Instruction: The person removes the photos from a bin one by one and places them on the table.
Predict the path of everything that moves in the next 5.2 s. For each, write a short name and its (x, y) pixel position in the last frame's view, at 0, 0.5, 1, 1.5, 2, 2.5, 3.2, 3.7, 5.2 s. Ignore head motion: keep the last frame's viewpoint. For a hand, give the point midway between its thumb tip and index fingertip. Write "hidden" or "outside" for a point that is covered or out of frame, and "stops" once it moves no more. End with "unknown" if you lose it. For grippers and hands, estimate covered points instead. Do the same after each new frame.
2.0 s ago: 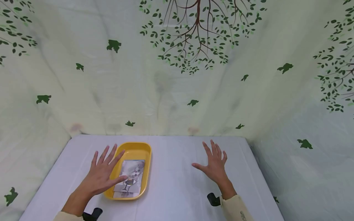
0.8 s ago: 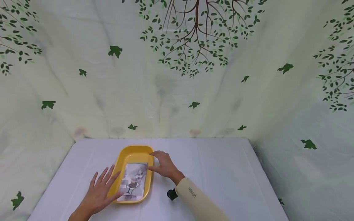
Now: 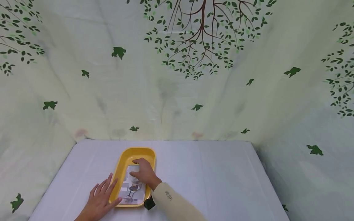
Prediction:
gray photo with chair: (132, 184) (132, 184) (131, 184) (131, 186) (131, 186) (131, 185) (130, 187) (134, 179) (171, 166)
right hand: (126, 168) (127, 167) (127, 170) (126, 169) (126, 171) (125, 172) (123, 173) (131, 163) (168, 154)

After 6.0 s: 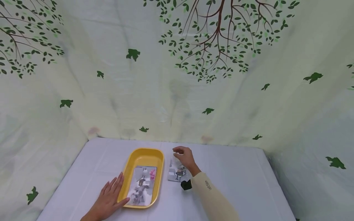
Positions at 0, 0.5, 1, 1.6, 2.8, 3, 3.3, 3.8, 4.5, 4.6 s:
gray photo with pink corner: (142, 185) (142, 185) (142, 185) (140, 187) (139, 186) (139, 186) (140, 182) (158, 162) (202, 166) (203, 167)
right hand: (168, 151) (146, 164) (138, 165) (137, 167) (134, 169) (133, 170) (136, 165) (159, 146) (197, 151) (199, 151)

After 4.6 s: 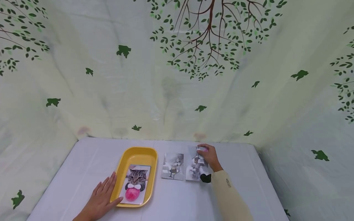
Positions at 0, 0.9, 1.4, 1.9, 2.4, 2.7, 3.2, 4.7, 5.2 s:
right hand: (192, 149) (190, 152) (156, 153) (129, 167) (131, 167) (132, 169) (130, 171) (126, 173) (135, 163)

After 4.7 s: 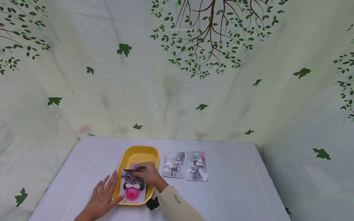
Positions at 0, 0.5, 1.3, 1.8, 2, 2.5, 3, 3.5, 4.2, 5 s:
photo of tabby cat with pink ball: (133, 185) (138, 178) (195, 162) (219, 165) (220, 168) stops
right hand: (128, 172) (136, 162) (194, 148) (216, 152) (216, 155) (214, 155) (204, 151) (165, 157) (134, 162) (132, 166)

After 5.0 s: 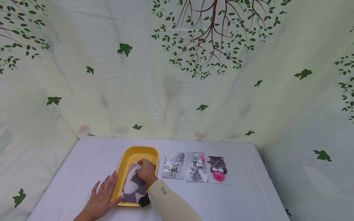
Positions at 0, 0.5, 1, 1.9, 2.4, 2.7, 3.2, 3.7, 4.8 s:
purple and white patterned photo: (134, 184) (134, 184) (134, 183) (136, 180) (161, 161) (187, 161) (222, 170) (245, 172) (242, 174)
right hand: (132, 166) (131, 167) (129, 166) (133, 163) (161, 146) (187, 146) (221, 155) (240, 158) (235, 158)

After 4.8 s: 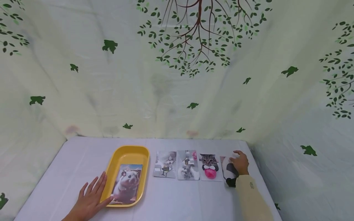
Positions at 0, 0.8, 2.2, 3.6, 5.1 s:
white hamster photo: (127, 184) (127, 184) (126, 185) (124, 186) (163, 185)
right hand: (227, 155) (155, 156) (121, 166) (117, 171) (161, 168)

